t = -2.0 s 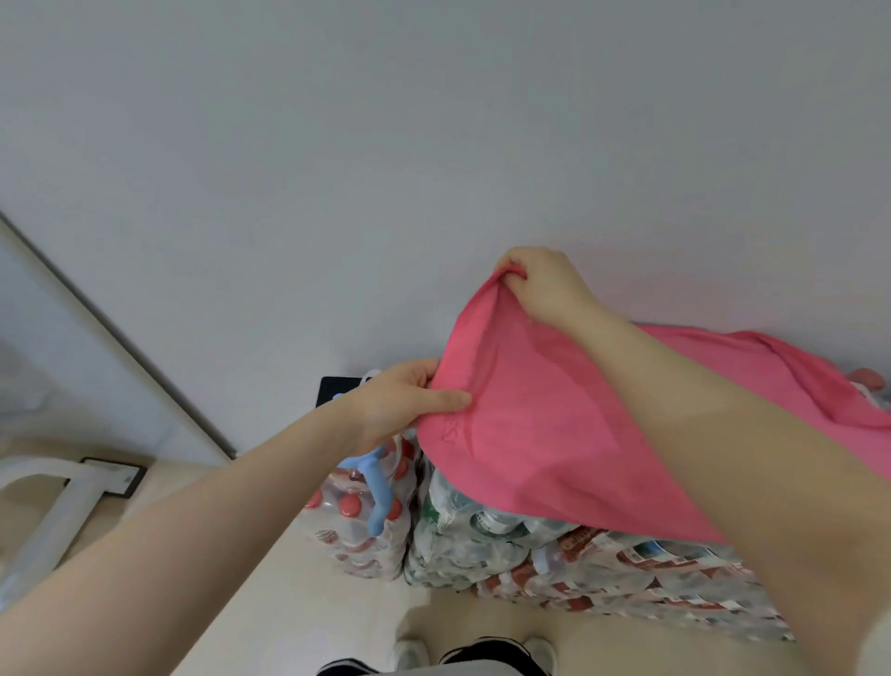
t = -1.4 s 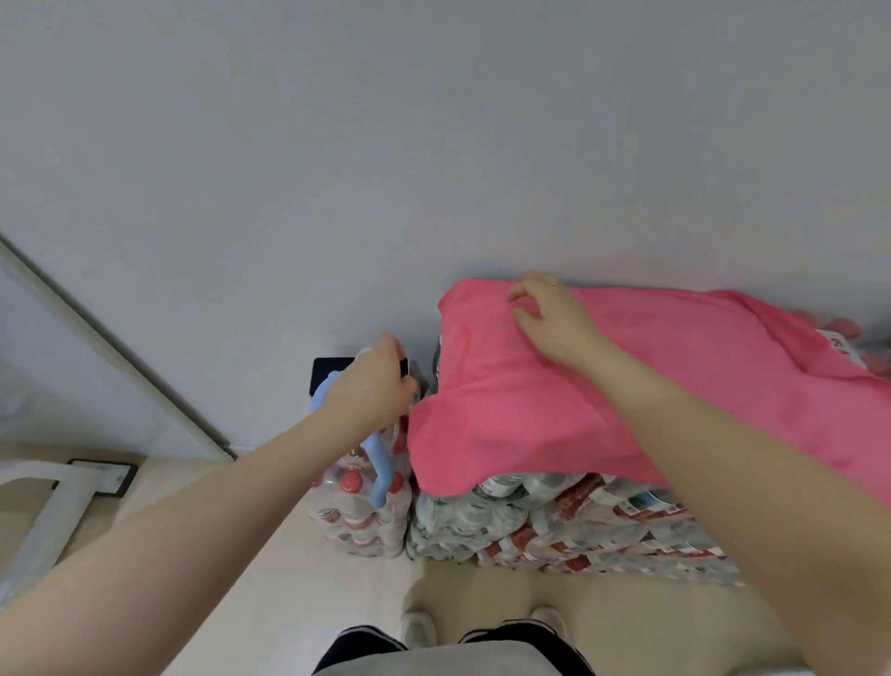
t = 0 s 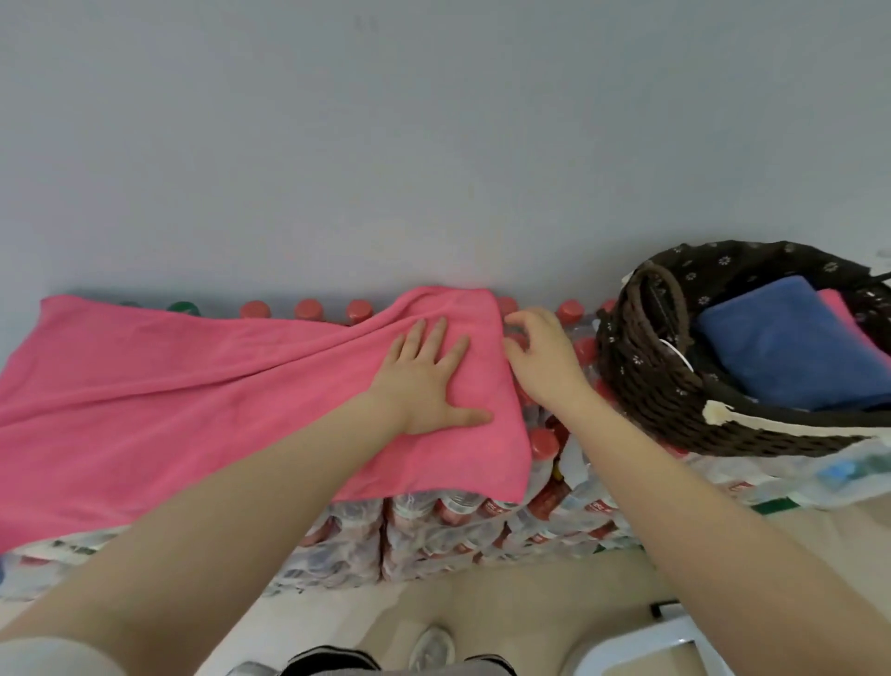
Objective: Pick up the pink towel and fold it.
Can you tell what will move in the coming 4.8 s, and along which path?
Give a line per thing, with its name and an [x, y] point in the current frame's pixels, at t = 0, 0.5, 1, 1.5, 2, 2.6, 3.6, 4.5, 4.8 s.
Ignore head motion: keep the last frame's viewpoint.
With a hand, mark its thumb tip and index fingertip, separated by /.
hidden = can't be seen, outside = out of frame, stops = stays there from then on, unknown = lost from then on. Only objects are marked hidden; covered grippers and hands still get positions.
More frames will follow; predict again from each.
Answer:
pink towel: [258, 404] [258, 406] [146, 440] [126, 419] [90, 432] [14, 442] [20, 449] outside outside
left hand: [486, 411]/[466, 329] [476, 404]/[469, 351] [290, 454]/[317, 391] outside outside outside outside outside outside
right hand: [509, 337]/[503, 321] [531, 418]/[550, 448] [392, 422]/[389, 377] [35, 483]/outside [36, 489]/[17, 494] outside outside outside outside

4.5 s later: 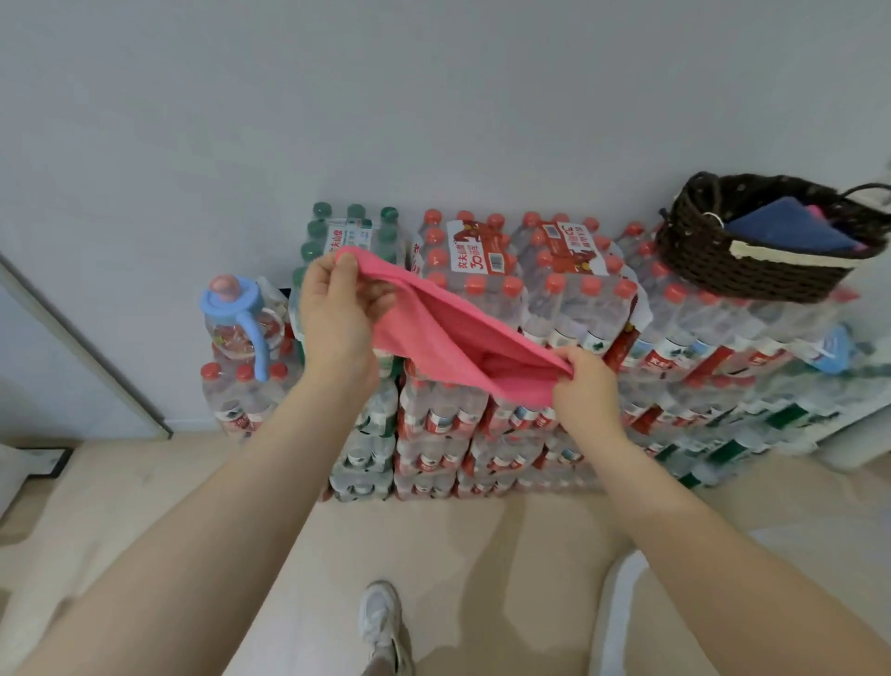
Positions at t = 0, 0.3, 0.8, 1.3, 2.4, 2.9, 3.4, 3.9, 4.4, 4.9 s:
pink towel: [452, 334] [480, 475] [508, 393] [502, 261] [506, 231] [511, 243] [512, 242] [511, 237] [512, 232] [508, 240]
left hand: [348, 256]/[358, 256] [347, 358]/[364, 359] [382, 332]/[391, 322] [414, 188]/[427, 184] [438, 241]/[447, 243] [464, 283]/[474, 291] [466, 273]/[483, 275] [477, 255]/[494, 259] [494, 249]/[492, 253] [444, 271]/[433, 272]
right hand: [568, 379]/[539, 361] [610, 433]/[595, 444] [626, 358]/[609, 355] [593, 200]/[589, 197] [469, 263]/[463, 255] [480, 304]/[479, 281] [485, 285]/[479, 283] [502, 274]/[494, 263] [497, 276]/[497, 263] [484, 305]/[482, 294]

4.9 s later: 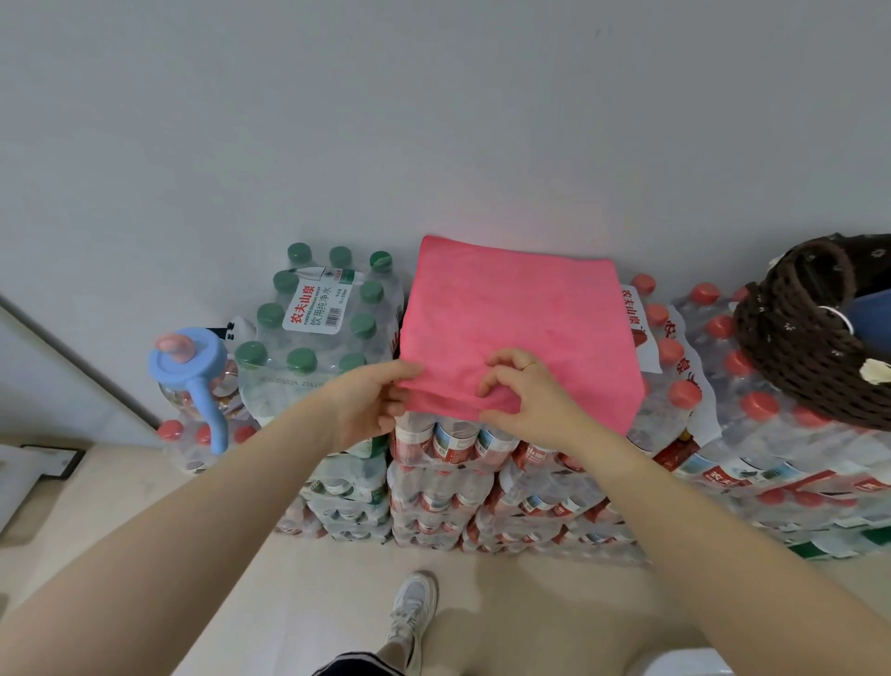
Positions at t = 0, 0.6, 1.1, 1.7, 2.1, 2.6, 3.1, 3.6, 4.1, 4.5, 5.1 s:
pink towel: [518, 332] [518, 338] [529, 351] [547, 334] [536, 319] [530, 315] [525, 313] [517, 305] [521, 298] [530, 303] [511, 297]
left hand: [423, 372]/[404, 380] [411, 382]/[399, 383] [421, 399]/[411, 398] [432, 360]/[432, 380] [448, 274]/[453, 283] [445, 256]/[445, 266] [441, 255]/[436, 263] [432, 255]/[422, 258] [523, 293]/[507, 262] [538, 313]/[507, 260] [607, 349]/[599, 278]
right hand: [479, 414]/[478, 396] [631, 412]/[649, 401] [648, 422]/[649, 417] [650, 371]/[647, 354] [634, 295]/[634, 308] [636, 276]/[642, 275] [625, 277]/[626, 282] [622, 266]/[628, 277] [525, 289]/[528, 262] [607, 298]/[633, 278] [593, 286]/[592, 281]

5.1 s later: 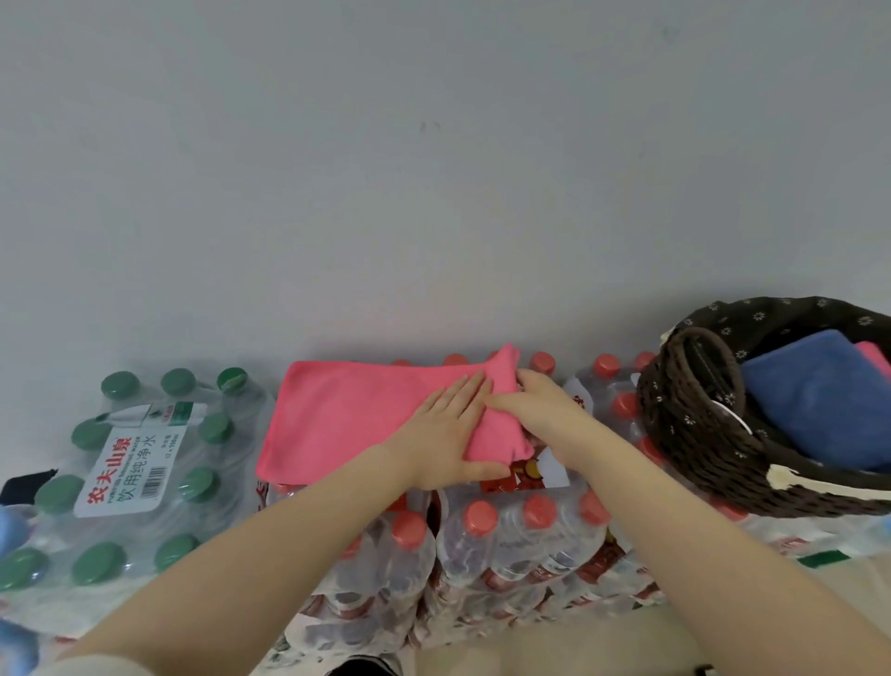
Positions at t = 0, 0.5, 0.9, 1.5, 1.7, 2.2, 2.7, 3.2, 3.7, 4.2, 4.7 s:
pink towel: [390, 415] [365, 420] [351, 421] [316, 413] [320, 412] [347, 413] [368, 403] [365, 413] [360, 400] [546, 349] [800, 284]
left hand: [506, 467]/[489, 375] [353, 405]/[336, 358] [314, 402]/[287, 405] [252, 372]/[255, 377] [248, 370]/[251, 370] [355, 382]/[348, 370] [374, 419]/[382, 392] [378, 482]/[388, 371] [359, 348]/[387, 380] [495, 332]/[491, 330] [736, 241]/[748, 236]
right hand: [480, 393]/[480, 384] [382, 397]/[416, 362] [372, 411]/[376, 394] [347, 407]/[322, 362] [364, 399]/[335, 362] [327, 443]/[319, 380] [372, 398]/[395, 345] [361, 413]/[370, 396] [381, 438]/[383, 424] [593, 370]/[597, 360] [884, 318]/[825, 296]

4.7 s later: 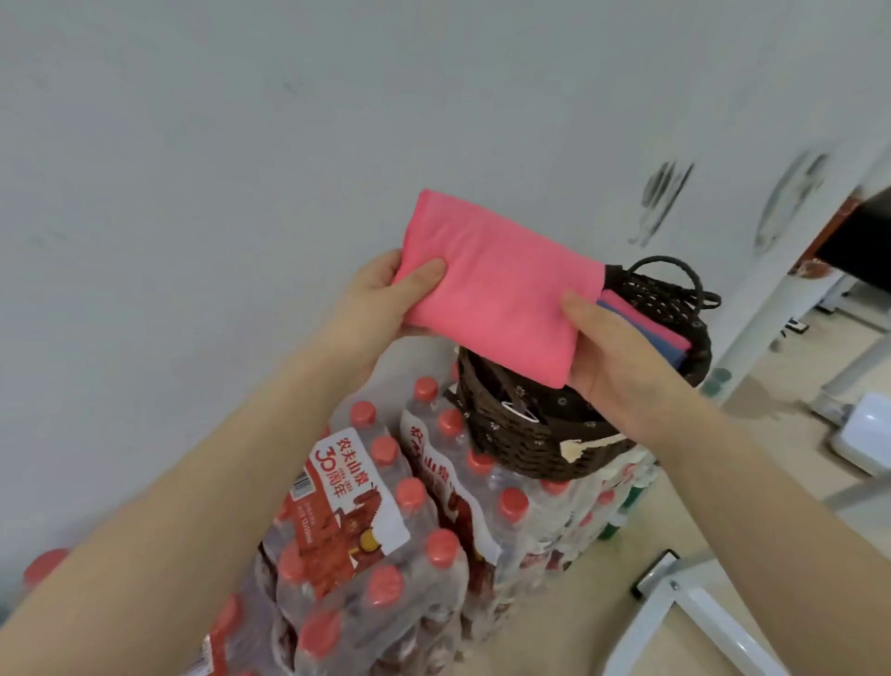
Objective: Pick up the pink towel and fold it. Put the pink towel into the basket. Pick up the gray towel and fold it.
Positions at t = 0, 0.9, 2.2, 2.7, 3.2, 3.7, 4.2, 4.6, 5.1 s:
pink towel: [501, 286] [594, 359] [600, 348] [612, 354] [583, 361] [605, 363] [665, 381] hidden hidden
left hand: [441, 262]/[450, 254] [562, 326]/[535, 322] [603, 390]/[576, 329] [625, 392]/[573, 310] [581, 424]/[543, 405] [586, 352]/[555, 351] [414, 476]/[392, 447] unknown
right hand: [557, 302]/[526, 288] [596, 373]/[567, 322] [618, 318]/[608, 296] [625, 322]/[616, 322] [590, 406]/[543, 374] [571, 353]/[552, 330] [461, 420]/[433, 420] unknown

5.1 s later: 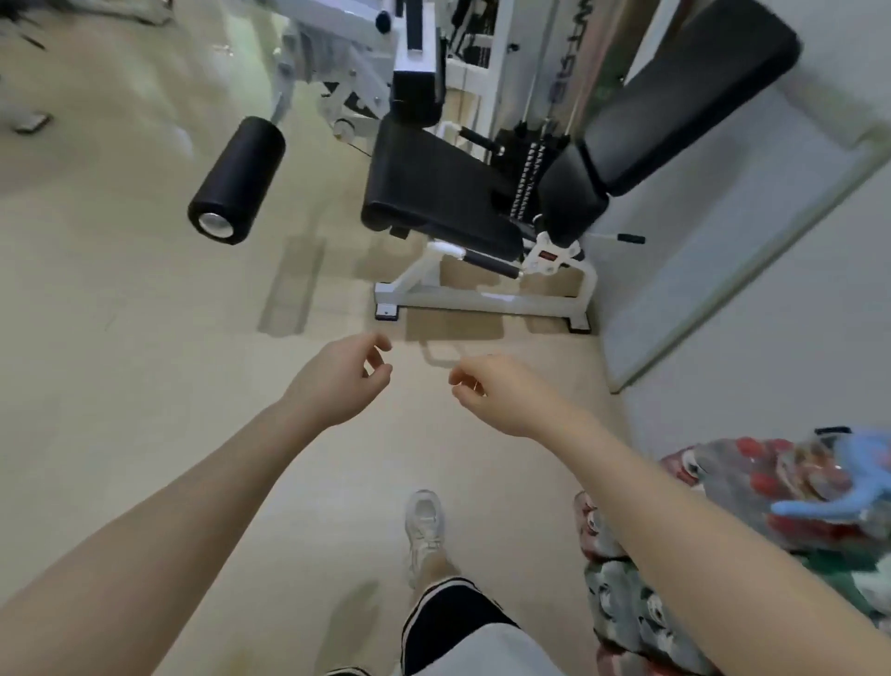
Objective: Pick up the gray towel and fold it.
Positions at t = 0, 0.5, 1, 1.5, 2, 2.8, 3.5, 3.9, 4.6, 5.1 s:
gray towel: hidden outside outside outside outside outside [180, 46] [80, 30] [74, 157] [163, 304]
left hand: [387, 360]/[391, 344] [216, 205]/[218, 209] [84, 118]/[92, 121] [86, 37]/[98, 40] outside [277, 35]/[300, 35] outside outside [21, 105]/[20, 96] [95, 254]/[123, 267]
right hand: [457, 379]/[451, 379] [283, 189]/[285, 200] [147, 120]/[152, 132] [152, 50]/[154, 62] outside outside [187, 2]/[189, 9] outside outside/[10, 112] [89, 309]/[80, 300]

